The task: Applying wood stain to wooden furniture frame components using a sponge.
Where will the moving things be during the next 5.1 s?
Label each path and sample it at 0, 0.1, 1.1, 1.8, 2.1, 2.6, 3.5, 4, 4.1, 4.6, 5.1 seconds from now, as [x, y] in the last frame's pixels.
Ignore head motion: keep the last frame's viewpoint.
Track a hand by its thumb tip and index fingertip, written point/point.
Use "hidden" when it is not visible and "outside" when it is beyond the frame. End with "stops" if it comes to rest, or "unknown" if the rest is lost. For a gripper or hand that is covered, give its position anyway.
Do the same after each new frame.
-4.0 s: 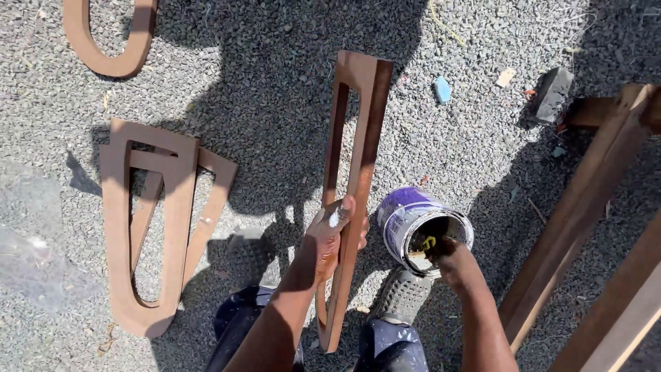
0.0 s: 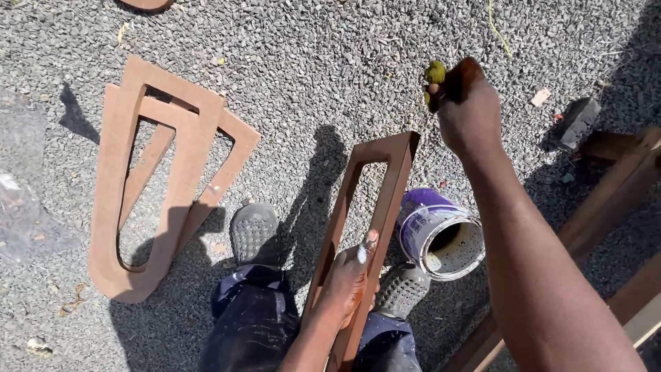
U-shaped wooden frame: [362, 248] [362, 247] [364, 222] [346, 171] [329, 175] [346, 184] [349, 162] [331, 169] [322, 163] stops
yellow stain-soaked sponge: [435, 79] [432, 92] [481, 224] [423, 254] hidden hidden [480, 206] [428, 145] [387, 171] [390, 171] [335, 218]
left hand: [363, 253]/[376, 253] [373, 242]/[379, 251] [402, 200]/[398, 213] [378, 197]/[371, 193] [320, 233]/[313, 220] [359, 243]/[346, 237] [349, 236]/[331, 212] [328, 224]/[312, 213] [322, 218]/[310, 205] [318, 218]/[312, 208] [315, 220]/[309, 210]
right hand: [437, 94]/[440, 90] [431, 109]/[436, 109] [487, 223]/[484, 222] [429, 235]/[429, 238] [434, 235]/[432, 245] [431, 242]/[430, 250] [484, 201]/[486, 194] [423, 155]/[421, 146] [390, 179]/[394, 176] [398, 178]/[391, 172] [345, 237]/[340, 216]

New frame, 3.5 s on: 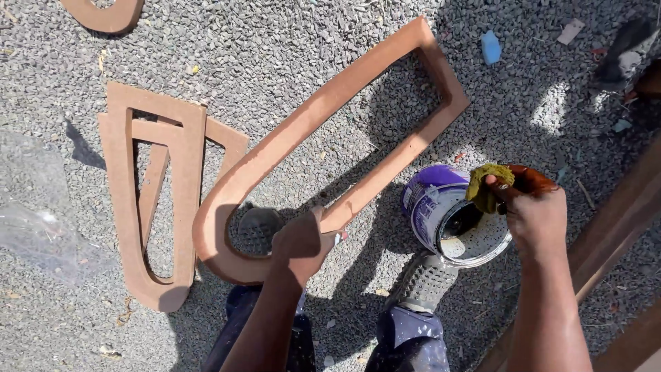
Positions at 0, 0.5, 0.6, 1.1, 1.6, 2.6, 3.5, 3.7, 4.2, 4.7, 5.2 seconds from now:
U-shaped wooden frame: [330, 157] [311, 167] [301, 163] [305, 159] [307, 163] [310, 162] [312, 161] [304, 155] [308, 169] [316, 183] [360, 154]
yellow stain-soaked sponge: [487, 184] [422, 120] [379, 158] [384, 157] [330, 217] [434, 85] [416, 129] [354, 181] [343, 203] [334, 167] [361, 161]
left hand: [339, 237]/[321, 213] [312, 229]/[298, 218] [304, 223]/[294, 210] [304, 223]/[300, 212] [303, 224]/[300, 213] [311, 225]/[306, 213] [315, 221]/[302, 211] [312, 217]/[311, 213] [309, 232]/[306, 219] [332, 246]/[324, 225] [259, 224]/[227, 220]
right hand: [490, 178]/[495, 168] [418, 133]/[414, 123] [382, 167]/[387, 162] [394, 163]/[386, 157] [343, 236]/[336, 214] [429, 84]/[432, 87] [410, 148]/[408, 136] [368, 200]/[368, 178] [356, 221]/[349, 202] [337, 175]/[343, 173] [359, 165]/[367, 154]

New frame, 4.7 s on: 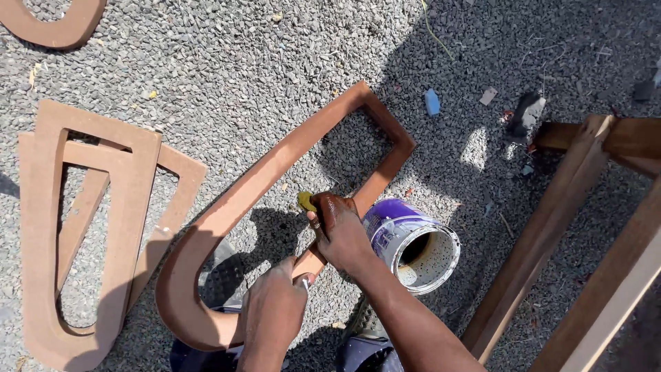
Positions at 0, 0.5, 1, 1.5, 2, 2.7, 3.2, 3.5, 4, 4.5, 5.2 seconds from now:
U-shaped wooden frame: [287, 217] [335, 190] [346, 188] [347, 176] [340, 197] [334, 185] [337, 184] [337, 187] [337, 190] [332, 188] [332, 185]
yellow stain-soaked sponge: [307, 202] [333, 196] [322, 275] [353, 219] [418, 253] hidden hidden hidden [425, 257] [411, 256] [339, 255]
left hand: [304, 281]/[294, 259] [231, 262]/[190, 257] [245, 252]/[271, 250] [245, 259]/[270, 260] [222, 313]/[244, 269] [241, 283]/[273, 273] [231, 289]/[284, 273] [236, 284]/[276, 263] [243, 281]/[291, 268] [234, 279]/[282, 272] [242, 272]/[287, 259]
right hand: [311, 210]/[315, 207] [333, 200]/[338, 190] [333, 265]/[333, 257] [351, 239]/[357, 238] [423, 255]/[426, 254] [415, 248]/[411, 248] [412, 246]/[411, 245] [417, 250]/[414, 247] [421, 259]/[424, 257] [420, 262]/[421, 245] [344, 274]/[342, 262]

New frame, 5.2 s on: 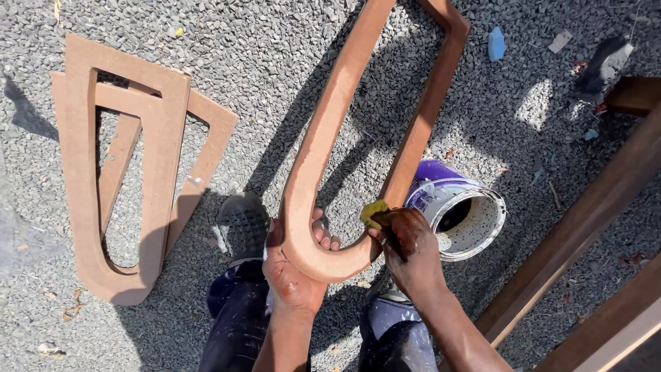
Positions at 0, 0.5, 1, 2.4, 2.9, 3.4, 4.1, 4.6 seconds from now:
U-shaped wooden frame: [374, 136] [375, 133] [377, 143] [369, 134] [371, 129] [359, 118] [366, 124] [360, 116]
yellow stain-soaked sponge: [374, 214] [342, 272] [300, 218] [295, 183] [353, 54] [326, 119] [267, 199] [299, 258]
left hand: [274, 224]/[320, 215] [278, 226]/[318, 219] [278, 226]/[312, 209] [285, 233]/[304, 215] [274, 226]/[320, 214] [263, 212]/[305, 199] [278, 224]/[297, 218] [272, 216]/[318, 204]
right hand: [379, 234]/[377, 222] [370, 288]/[356, 269] [307, 246]/[312, 246] [313, 193]/[310, 191] [345, 78]/[348, 85] [335, 112]/[345, 103] [283, 195]/[277, 191] [311, 282]/[297, 253]

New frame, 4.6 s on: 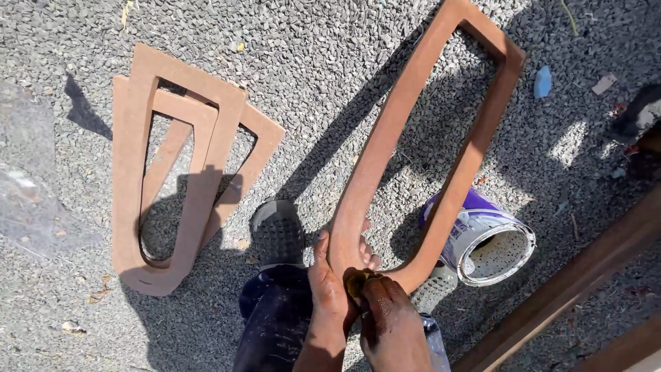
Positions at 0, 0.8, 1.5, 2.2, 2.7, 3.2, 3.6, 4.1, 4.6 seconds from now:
U-shaped wooden frame: [426, 150] [541, 185] [497, 171] [479, 188] [475, 189] [463, 182] [477, 164] [479, 179] [473, 196]
yellow stain-soaked sponge: [358, 282] [585, 253] [464, 212] [478, 236] [484, 245] [501, 249] [515, 253] [536, 258] [473, 257]
left hand: [331, 237]/[372, 228] [495, 360]/[482, 314] [433, 246]/[371, 208] [370, 259]/[391, 239] [371, 264]/[386, 237] [351, 248]/[380, 245] [399, 211]/[394, 217] [402, 238]/[406, 245] [372, 263]/[400, 270]
right hand: [369, 307]/[357, 277] [619, 257]/[608, 266] [472, 215]/[465, 204] [465, 228]/[456, 231] [484, 241]/[488, 236] [478, 241]/[485, 234] [475, 255]/[475, 239] [531, 253]/[533, 267] [464, 278]/[473, 266]

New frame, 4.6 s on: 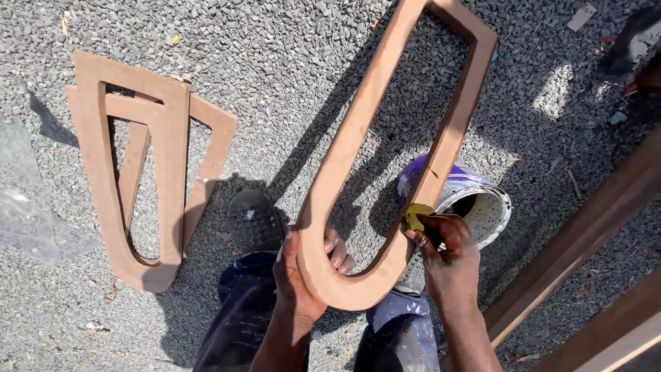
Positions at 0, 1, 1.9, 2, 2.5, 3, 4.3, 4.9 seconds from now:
U-shaped wooden frame: [395, 150] [389, 150] [387, 146] [381, 149] [379, 150] [381, 147] [369, 199] [359, 194]
yellow stain-soaked sponge: [417, 216] [429, 162] [294, 170] [280, 232] [290, 253] [382, 231] [341, 91] [343, 79]
left hand: [294, 232]/[330, 236] [293, 229]/[324, 235] [289, 230]/[316, 214] [286, 225]/[309, 214] [291, 230]/[310, 225] [292, 229]/[316, 231] [306, 232]/[330, 251] [303, 228]/[333, 251]
right hand: [408, 239]/[420, 225] [422, 176]/[428, 182] [302, 200]/[308, 204] [284, 236]/[288, 237] [294, 260]/[288, 253] [375, 258]/[378, 258] [342, 106]/[344, 111] [353, 91]/[350, 93]

